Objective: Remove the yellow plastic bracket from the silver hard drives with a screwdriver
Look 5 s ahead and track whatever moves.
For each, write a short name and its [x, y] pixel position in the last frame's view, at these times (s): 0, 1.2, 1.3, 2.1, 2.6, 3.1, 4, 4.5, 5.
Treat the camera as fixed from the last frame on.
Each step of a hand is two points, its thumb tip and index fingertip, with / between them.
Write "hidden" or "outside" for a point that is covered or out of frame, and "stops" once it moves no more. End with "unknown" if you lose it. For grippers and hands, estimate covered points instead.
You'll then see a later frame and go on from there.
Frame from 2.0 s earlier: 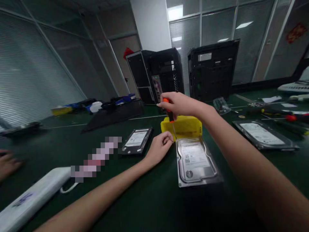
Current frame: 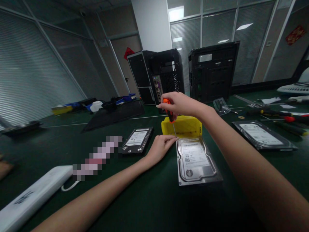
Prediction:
orange and black screwdriver: [171, 117] [170, 116] [171, 116] [172, 115] [171, 115] [171, 116] [171, 109] [167, 107] [171, 108]
left hand: [178, 139]/[181, 142] [179, 139]/[181, 141] [179, 139]/[181, 141] [176, 137]/[177, 138] [177, 138]/[178, 140] [177, 137]/[178, 140] [173, 137]/[175, 136] unknown
right hand: [159, 107]/[163, 109] [158, 108]/[162, 109] [159, 108]/[163, 109] [161, 106]/[166, 106] [158, 106]/[164, 107] [158, 107]/[163, 107] [156, 99]/[164, 101] [156, 96]/[158, 95] [156, 101]/[162, 101]

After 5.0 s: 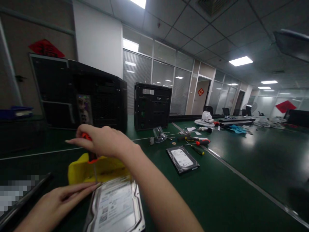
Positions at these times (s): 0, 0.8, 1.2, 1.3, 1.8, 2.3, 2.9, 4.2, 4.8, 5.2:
orange and black screwdriver: [92, 155] [130, 131] [100, 155] [96, 159] [91, 164] [90, 164] [92, 163] [89, 164] stops
left hand: [92, 188]/[97, 186] [93, 198]/[101, 196] [94, 197]/[102, 196] [95, 198]/[102, 197] [95, 198]/[101, 198] [95, 198]/[102, 196] [93, 198]/[100, 195] [96, 196]/[102, 195] stops
right hand: [61, 148]/[79, 144] [122, 114]/[124, 113] [89, 147]/[96, 140] [84, 151]/[92, 143] [79, 155]/[87, 148] [73, 157]/[83, 149] [79, 153]/[85, 148] [74, 156]/[77, 147] stops

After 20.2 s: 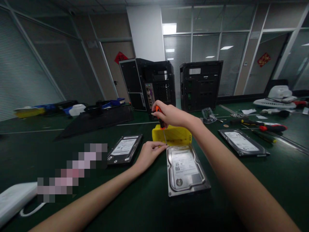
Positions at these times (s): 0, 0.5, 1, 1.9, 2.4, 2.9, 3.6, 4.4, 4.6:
orange and black screwdriver: [162, 123] [162, 125] [162, 124] [163, 123] [164, 123] [164, 125] [179, 114] [190, 117] [187, 120]
left hand: [167, 147]/[169, 147] [168, 146]/[168, 146] [168, 146]/[169, 148] [168, 147]/[172, 146] [161, 140]/[167, 147] [165, 142]/[169, 148] [167, 146]/[167, 146] [165, 144]/[164, 145] [164, 148]/[164, 142]
right hand: [155, 115]/[154, 113] [153, 116]/[154, 114] [151, 117]/[157, 115] [153, 116]/[160, 115] [153, 115]/[159, 115] [152, 118]/[157, 116] [171, 105]/[172, 105] [180, 111]/[180, 112] [177, 115]/[178, 115]

